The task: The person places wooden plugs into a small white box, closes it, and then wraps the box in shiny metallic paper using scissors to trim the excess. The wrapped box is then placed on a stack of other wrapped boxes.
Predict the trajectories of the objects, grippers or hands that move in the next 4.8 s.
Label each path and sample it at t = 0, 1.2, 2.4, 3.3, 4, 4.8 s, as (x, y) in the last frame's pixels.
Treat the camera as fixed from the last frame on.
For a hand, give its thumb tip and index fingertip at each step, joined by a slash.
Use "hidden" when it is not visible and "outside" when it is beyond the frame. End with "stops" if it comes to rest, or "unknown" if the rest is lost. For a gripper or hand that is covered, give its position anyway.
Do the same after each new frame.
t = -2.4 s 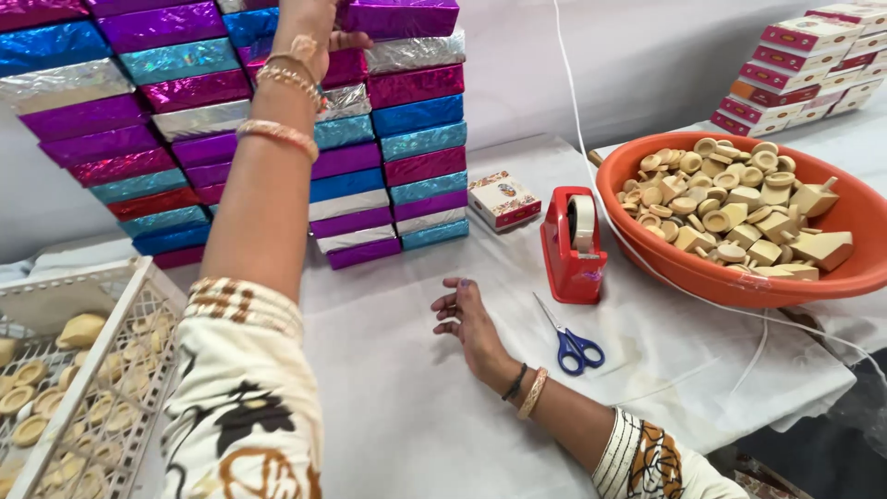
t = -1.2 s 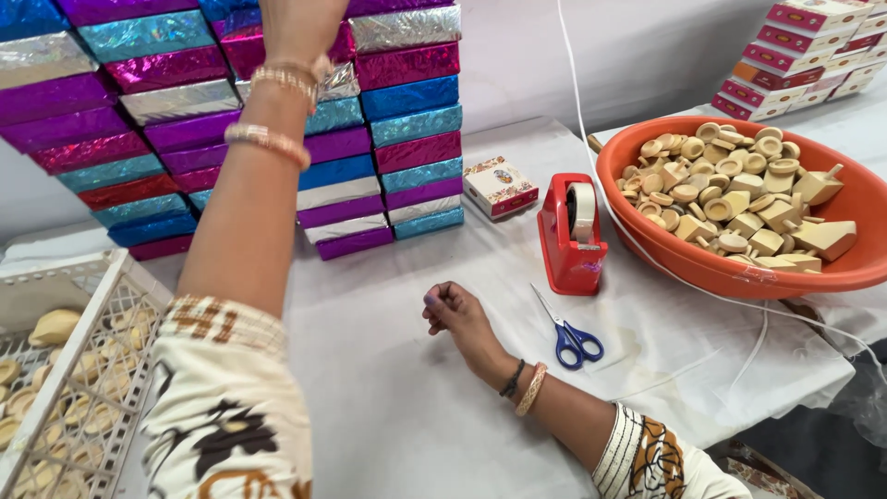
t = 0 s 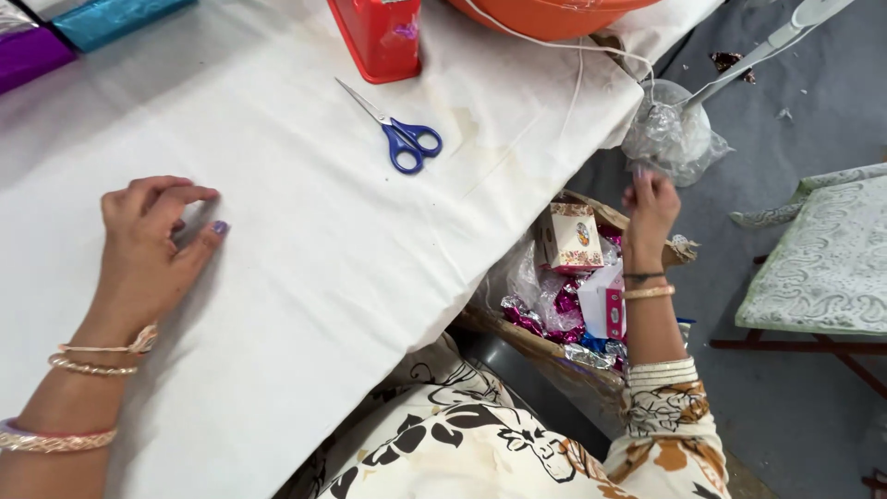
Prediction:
floral printed box lid with pink sides: outside outside outside outside (87, 185) (35, 152)
small white box base: outside outside outside outside (124, 199) (87, 182)
cream floral printed box: (571, 237) (553, 240) (567, 247) (569, 250) hidden hidden
left hand: (220, 233)/(214, 200) (219, 229)/(213, 200) (269, 4)/outside outside (158, 219)/(86, 166) (71, 192)/outside
right hand: (639, 171)/(635, 177) (566, 243)/(568, 231) (579, 248)/(605, 223) (612, 216)/(626, 216) (320, 136)/(331, 129) (98, 145)/(92, 75)

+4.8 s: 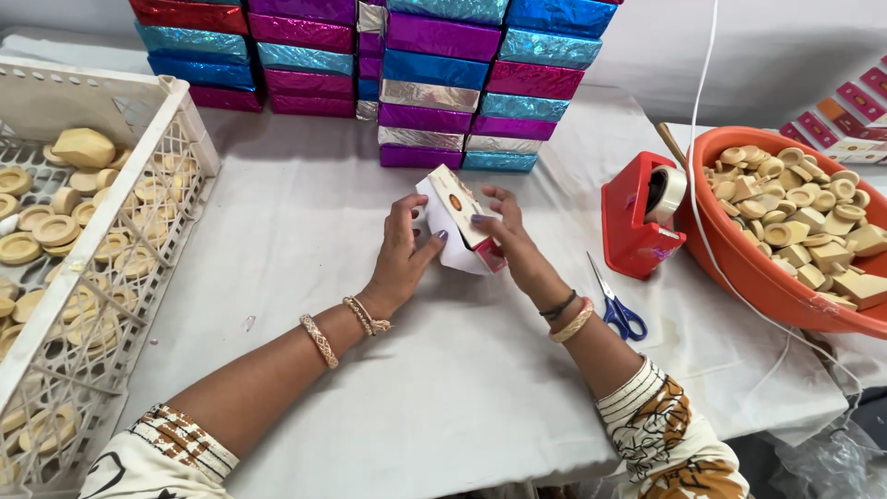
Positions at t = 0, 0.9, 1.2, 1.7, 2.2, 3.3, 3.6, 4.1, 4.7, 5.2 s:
floral printed box lid with pink sides: (463, 215) (466, 220) (493, 197) (516, 216) stops
small white box base: (449, 236) (448, 245) (454, 255) (447, 249) stops
faceted wooden plug with peg: hidden hidden hidden hidden hidden hidden (423, 203) (448, 267) (453, 261) (444, 268)
left hand: (441, 237)/(424, 198) (434, 241)/(418, 188) (423, 243)/(417, 195) (409, 200)/(402, 188) outside unknown
right hand: (476, 223)/(486, 188) (475, 236)/(476, 195) (508, 209)/(502, 179) (541, 193)/(530, 191) (556, 186)/(555, 192) (540, 202)/(549, 202) (530, 204)/(539, 204) (498, 216)/(495, 208) (484, 223)/(481, 214) (481, 220)/(478, 212)

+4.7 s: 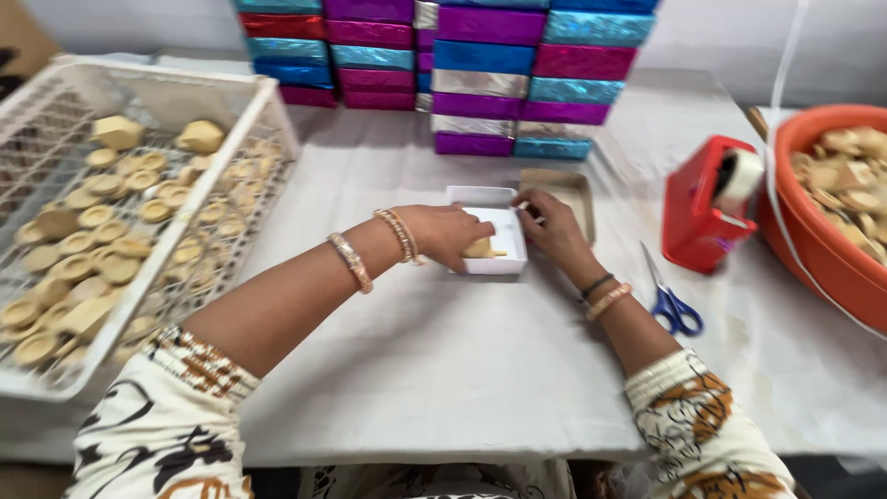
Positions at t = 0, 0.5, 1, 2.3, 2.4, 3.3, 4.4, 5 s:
faceted wooden plug with peg: (201, 136) (201, 136) (201, 136) (235, 66) (325, 84) (491, 216) stops
left hand: (461, 270)/(484, 236) (194, 119)/(193, 113) (189, 123)/(217, 104) (242, 93)/(227, 55) (323, 109)/(316, 73) (484, 230)/(497, 198) (185, 109)/(177, 109) (236, 179)/(236, 193)
right hand: (516, 215)/(513, 206) (513, 211)/(510, 204) (513, 214)/(509, 210) (511, 223)/(506, 215) (512, 223)/(508, 213) (510, 223)/(517, 201) (520, 199)/(526, 212) (535, 193)/(538, 197)

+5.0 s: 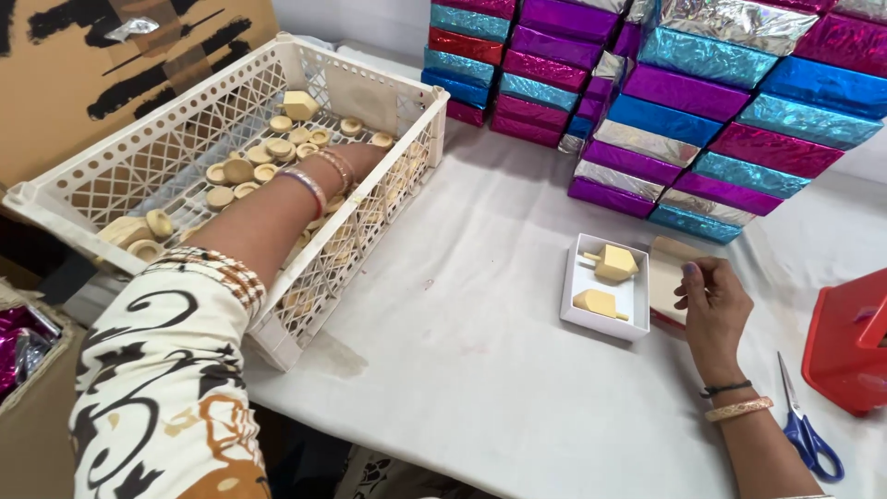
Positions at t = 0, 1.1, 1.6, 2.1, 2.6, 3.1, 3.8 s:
small stack of round wooden discs: hidden (688, 233) (695, 254) (683, 256) (685, 259) (684, 264) (649, 289)
left hand: (392, 162)/(385, 174) (668, 254)/(694, 230) (686, 255)/(704, 245) (686, 256)/(690, 242) (675, 274)/(693, 247) (676, 279)/(693, 250) (636, 299)/(642, 282)
right hand: (690, 264)/(689, 268) (678, 269)/(684, 251) (705, 262)/(684, 249) (703, 263)/(676, 243) (703, 262)/(686, 257) (693, 261)/(684, 252) (723, 258)/(712, 259)

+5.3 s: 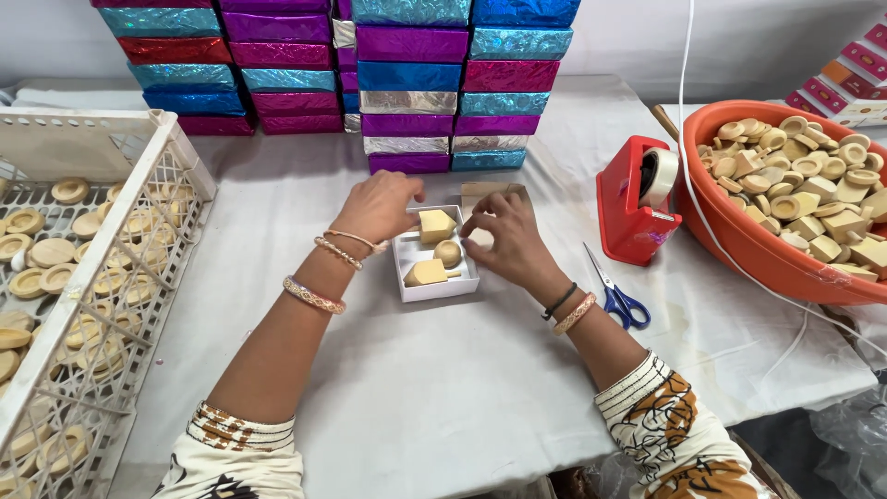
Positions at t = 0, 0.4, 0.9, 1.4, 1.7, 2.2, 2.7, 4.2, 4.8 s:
floral printed box lid with pink sides: (495, 216) (495, 216) (499, 222) (518, 162) (516, 188) (439, 226) (430, 240) (417, 254) (321, 358)
small white box base: (434, 254) (434, 254) (434, 254) (434, 254) (434, 254) (434, 254) (434, 254) (422, 268) (329, 375)
left hand: (416, 217)/(416, 200) (414, 242)/(428, 205) (418, 242)/(430, 199) (443, 201)/(451, 152) (499, 212)/(505, 128) (418, 213)/(381, 167) (404, 223)/(380, 182) (406, 242)/(399, 200) (335, 292)/(336, 270)
right hand: (466, 241)/(467, 232) (455, 258)/(461, 246) (489, 244)/(496, 234) (533, 192)/(526, 177) (572, 169)/(552, 136) (464, 218)/(470, 192) (448, 228)/(451, 199) (448, 241)/(451, 212) (467, 203)/(475, 205)

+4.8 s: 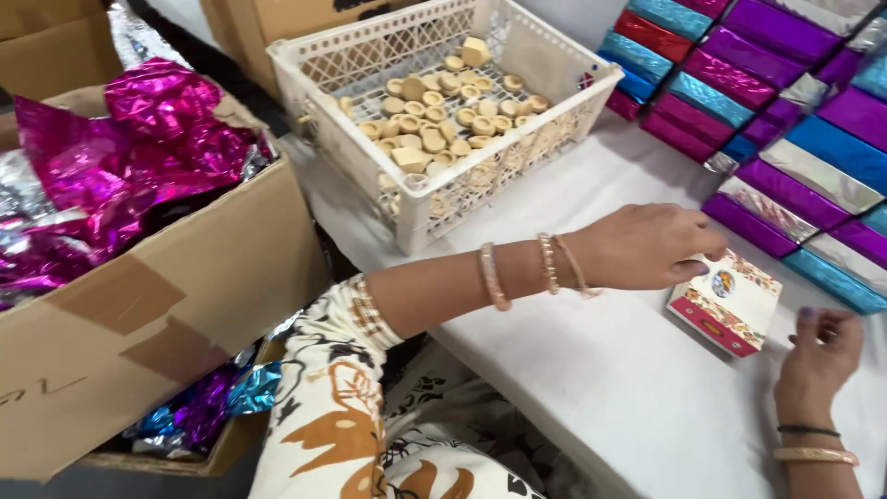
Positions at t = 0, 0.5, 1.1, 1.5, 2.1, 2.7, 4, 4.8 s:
magenta and silver foil sheet: (155, 118) (155, 118) (179, 115) (150, 103) (158, 121) (164, 86) (256, 211) (410, 106)
magenta and silver foil sheet: hidden hidden hidden hidden hidden (139, 129) (217, 166) (238, 142)
left hand: (696, 273)/(707, 260) (356, 46)/(356, 45) (143, 63)/(130, 47) (125, 30)/(114, 21) (250, 76)/(251, 73) (328, 159)/(325, 148) (158, 118)/(171, 92) (140, 116)/(151, 106)
right hand: (802, 311)/(808, 319) (842, 314)/(826, 327) (824, 310)/(816, 318) (836, 312)/(806, 325) (644, 246)/(647, 241) (327, 180)/(306, 100) (403, 287)/(374, 276) (569, 143)/(557, 127)

